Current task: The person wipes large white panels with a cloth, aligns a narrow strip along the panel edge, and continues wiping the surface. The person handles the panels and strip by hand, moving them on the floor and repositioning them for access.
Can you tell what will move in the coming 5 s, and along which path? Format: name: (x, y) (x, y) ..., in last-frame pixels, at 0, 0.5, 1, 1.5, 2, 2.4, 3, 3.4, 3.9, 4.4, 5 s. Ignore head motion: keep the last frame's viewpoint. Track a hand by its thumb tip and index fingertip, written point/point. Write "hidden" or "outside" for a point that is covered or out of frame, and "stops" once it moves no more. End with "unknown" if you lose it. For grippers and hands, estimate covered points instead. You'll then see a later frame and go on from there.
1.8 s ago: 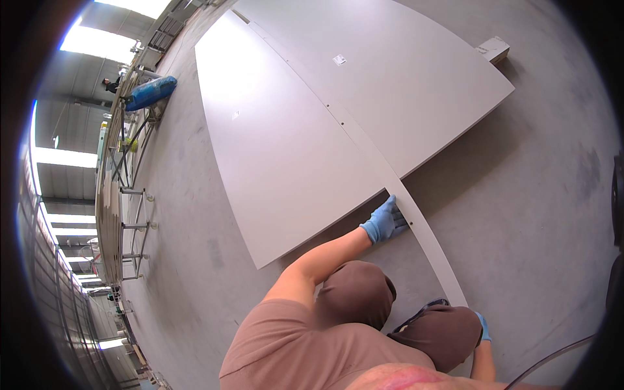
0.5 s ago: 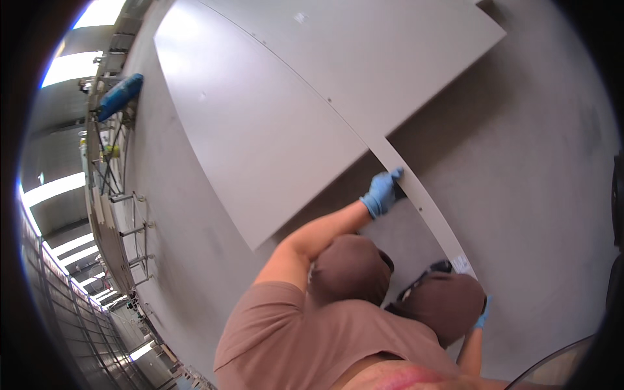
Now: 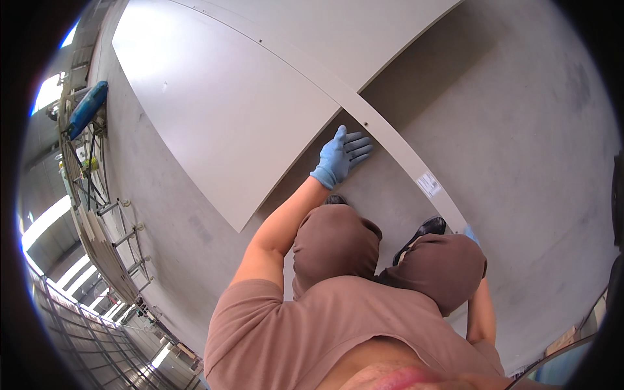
narrow white strip with holes: (307, 68) (253, 36) (221, 22) (251, 40) (246, 35) (243, 33) (244, 34) (303, 72) (296, 69) (297, 70) (312, 85)
left hand: (343, 124)/(362, 135) (328, 122)/(343, 122) (316, 126)/(335, 123) (317, 133)/(335, 131) (314, 135)/(333, 134) (316, 136)/(335, 135) (316, 135)/(335, 135) (327, 138)/(321, 125) (346, 122)/(331, 97) stops
right hand: (463, 227)/(451, 226) (417, 171)/(411, 174) (376, 125)/(369, 127) (364, 108)/(364, 111) (352, 99)/(356, 103) (347, 95)/(352, 103) (351, 93)/(353, 103) (366, 98)/(363, 106) (349, 103)/(354, 116) (348, 103)/(352, 115) (369, 100)/(370, 120)

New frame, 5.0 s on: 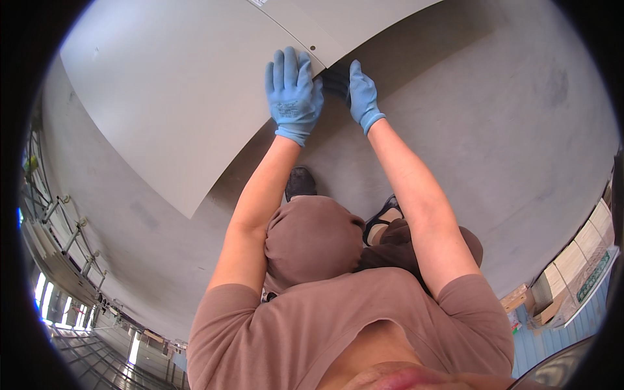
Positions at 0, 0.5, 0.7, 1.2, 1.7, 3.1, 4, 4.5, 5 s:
large white panel: (171, 78) (171, 78) (171, 78) (171, 78) (171, 78) (161, 96) (166, 90) stops
left hand: (318, 80)/(306, 53) (210, 132)/(188, 129) (206, 152)/(178, 149) (262, 131)/(227, 107) (257, 133)/(227, 108) (210, 154)/(220, 143) stops
right hand: (350, 61)/(347, 84) (315, 78)/(325, 97) (306, 106)/(321, 110) (290, 84)/(271, 72) (288, 84)/(272, 75) (290, 74)/(302, 98) stops

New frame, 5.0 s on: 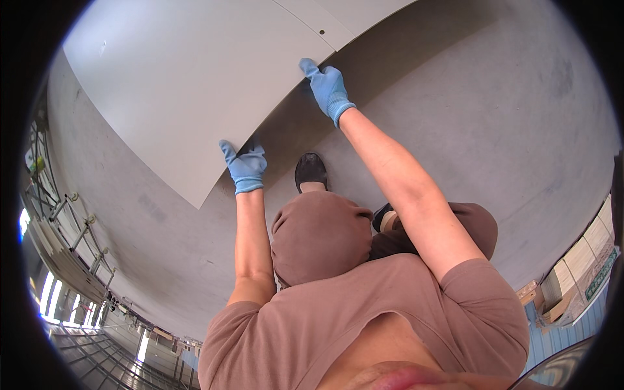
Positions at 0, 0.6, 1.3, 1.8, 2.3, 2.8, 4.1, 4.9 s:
large white panel: (175, 68) (175, 69) (176, 71) (175, 60) (169, 48) (166, 31) (187, 68) (185, 69)
left hand: (219, 142)/(231, 131) (220, 143)/(231, 132) (220, 143)/(232, 133) (217, 148)/(231, 142) (192, 189)/(198, 194) (187, 194)/(194, 185) (204, 168)/(214, 158) (204, 167)/(215, 158)
right hand: (298, 61)/(314, 85) (299, 61)/(312, 84) (299, 63)/(312, 84) (298, 76)/(305, 86) (303, 63)/(313, 57) (308, 56)/(311, 54) (323, 50)/(335, 73) (306, 53)/(320, 70)

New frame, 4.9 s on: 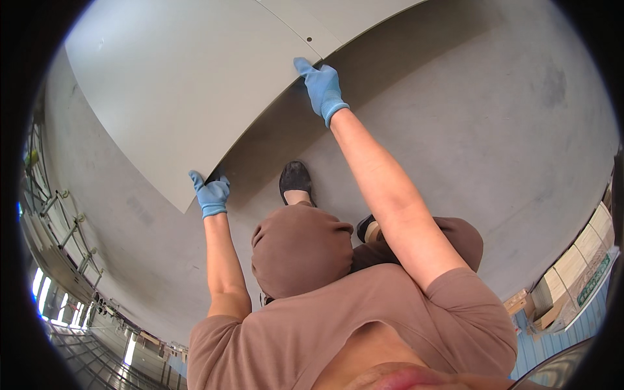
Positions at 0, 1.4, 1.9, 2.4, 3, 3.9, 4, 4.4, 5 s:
left hand: (190, 172)/(202, 163) (191, 172)/(202, 161) (191, 173)/(202, 163) (189, 171)/(199, 163) (192, 172)/(203, 162) (259, 127)/(230, 100) (261, 123)/(236, 94) stops
right hand: (293, 60)/(307, 78) (293, 60)/(311, 79) (294, 60)/(310, 79) (292, 60)/(301, 77) (298, 66)/(318, 87) (280, 82)/(262, 65) stops

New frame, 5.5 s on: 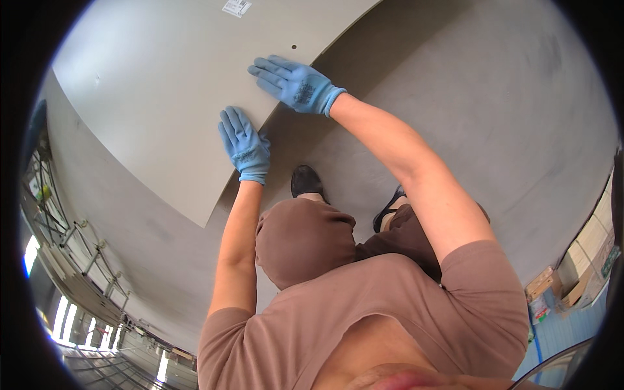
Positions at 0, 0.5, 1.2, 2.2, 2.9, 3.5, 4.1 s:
large white panel: (161, 90) (152, 93) outside stops
left hand: (261, 131)/(237, 109) (283, 106)/(259, 80) (325, 66)/(307, 28) (349, 135)/(337, 87) (358, 384)/(343, 361) outside outside/(201, 381)
right hand: (275, 89)/(261, 79) (321, 138)/(307, 132) (358, 135)/(358, 130) (421, 304)/(421, 288) (462, 315)/(454, 311) (462, 356)/(464, 352) outside

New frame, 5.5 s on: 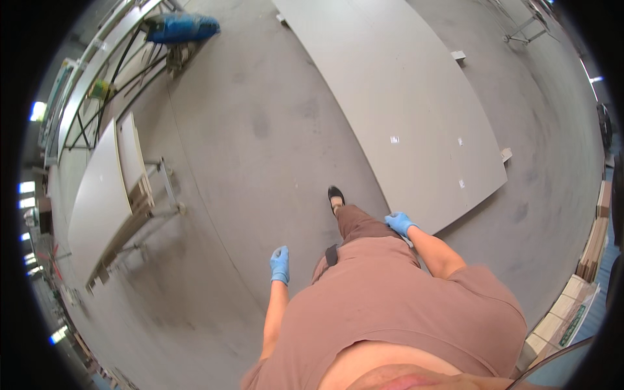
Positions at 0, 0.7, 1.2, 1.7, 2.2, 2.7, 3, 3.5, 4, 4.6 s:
large white panel: (371, 97) (371, 97) (371, 97) (371, 97) (371, 97) (371, 97) (371, 97) (371, 97) (324, 28) (325, 28)
left hand: (284, 246)/(284, 246) (246, 62)/(254, 54) (186, 61)/(189, 61) (193, 73)/(192, 78) (246, 38)/(246, 43) (243, 24)/(241, 30) (251, 14)/(250, 18) (273, 17)/(272, 21) (281, 11)/(281, 16) (283, 13)/(282, 18)
right hand: (385, 217)/(385, 220) (249, 127)/(251, 128) (208, 75)/(213, 77) (252, 81)/(255, 90) (281, 77)/(280, 83) (286, 52)/(283, 57) (286, 28)/(283, 31) (295, 39)/(290, 44) (311, 43)/(306, 47) (311, 45)/(308, 46)

